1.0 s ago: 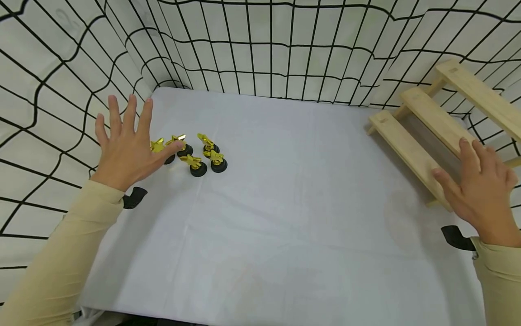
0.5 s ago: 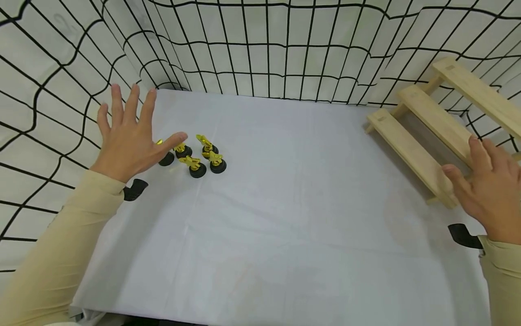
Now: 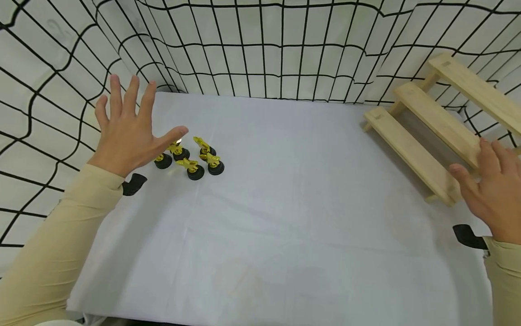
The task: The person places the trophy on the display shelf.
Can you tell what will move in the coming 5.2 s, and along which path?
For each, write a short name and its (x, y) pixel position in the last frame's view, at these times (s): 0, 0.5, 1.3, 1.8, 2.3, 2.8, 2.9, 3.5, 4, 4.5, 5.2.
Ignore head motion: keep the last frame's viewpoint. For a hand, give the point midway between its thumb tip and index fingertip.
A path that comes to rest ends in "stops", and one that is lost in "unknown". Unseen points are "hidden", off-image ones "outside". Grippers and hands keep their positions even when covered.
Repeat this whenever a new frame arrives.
three-tier wooden display shelf: (445, 129) (445, 129) (445, 129) (445, 129) (445, 129) (445, 129) (445, 129) (448, 127) (446, 130) (444, 132) (434, 140)
right hand: (458, 151) (472, 156) (471, 169) (470, 168) (473, 166) (473, 165) (474, 165) (474, 163) (472, 166) (472, 170) (460, 175)

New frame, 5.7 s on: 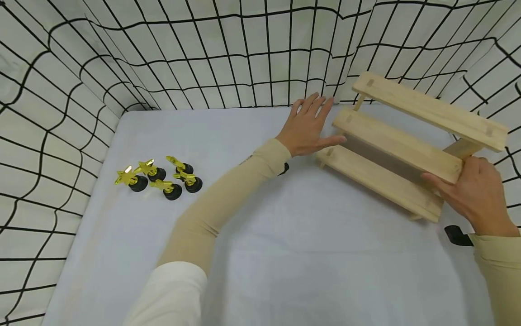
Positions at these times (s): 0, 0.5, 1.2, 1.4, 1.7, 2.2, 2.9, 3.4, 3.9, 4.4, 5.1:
three-tier wooden display shelf: (396, 145) (394, 152) (386, 154) (379, 154) (370, 155) (353, 152) (322, 150) (294, 149) (275, 150) (269, 151) (268, 150)
left hand: (327, 120) (339, 129) (327, 139) (322, 140) (312, 143) (295, 147) (266, 152) (240, 156) (222, 158) (215, 159) (215, 159)
right hand: (428, 173) (421, 177) (413, 178) (408, 179) (401, 179) (384, 173) (354, 164) (329, 159) (309, 157) (302, 156) (301, 152)

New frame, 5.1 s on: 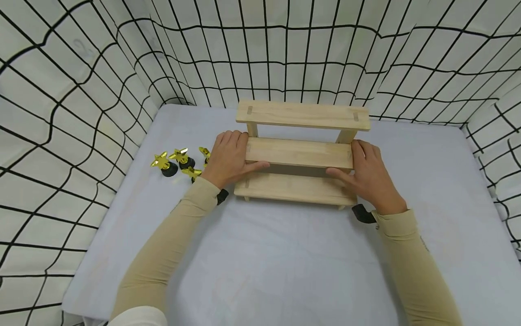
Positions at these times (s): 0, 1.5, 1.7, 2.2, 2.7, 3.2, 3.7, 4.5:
left hand: (246, 155) (245, 155) (245, 155) (235, 142) (205, 137) (174, 132) (158, 138) (158, 152)

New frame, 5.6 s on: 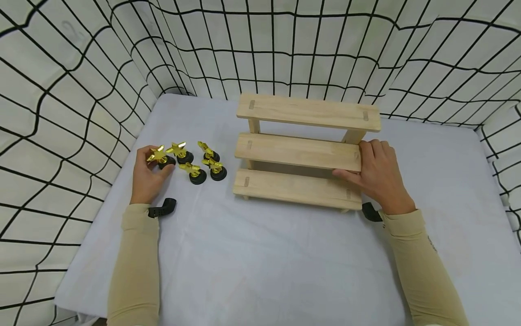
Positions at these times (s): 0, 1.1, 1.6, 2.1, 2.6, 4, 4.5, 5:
gold star trophy with black base: (162, 158) (163, 159) (162, 159) (153, 161) (147, 158) (178, 154) (203, 156) (230, 160)
left hand: (158, 157) (158, 157) (155, 156) (148, 154) (145, 151) (176, 142) (196, 144) (220, 148)

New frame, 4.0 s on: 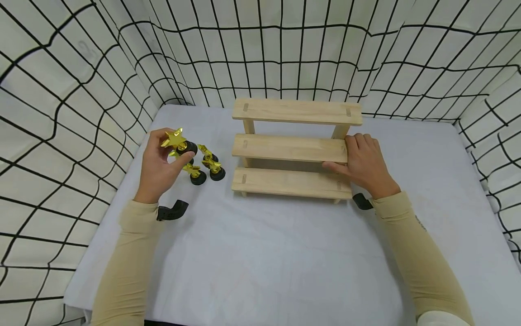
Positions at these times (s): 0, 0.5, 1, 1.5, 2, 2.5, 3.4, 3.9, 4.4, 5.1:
gold star trophy with black base: (181, 144) (200, 144) (222, 146) (247, 151) (270, 157) (288, 161) (310, 171) (321, 176) (328, 182) (329, 183)
left hand: (177, 143) (195, 144) (217, 146) (242, 152) (266, 159) (283, 162) (305, 172) (317, 178) (323, 184) (323, 183)

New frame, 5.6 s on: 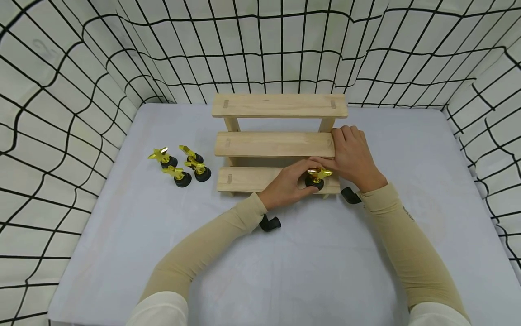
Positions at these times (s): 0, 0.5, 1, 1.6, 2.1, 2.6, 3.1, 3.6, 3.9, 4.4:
left hand: (310, 179) (310, 180) (301, 179) (284, 176) (266, 171) (233, 158) (196, 148) (163, 137) (156, 133) (149, 134)

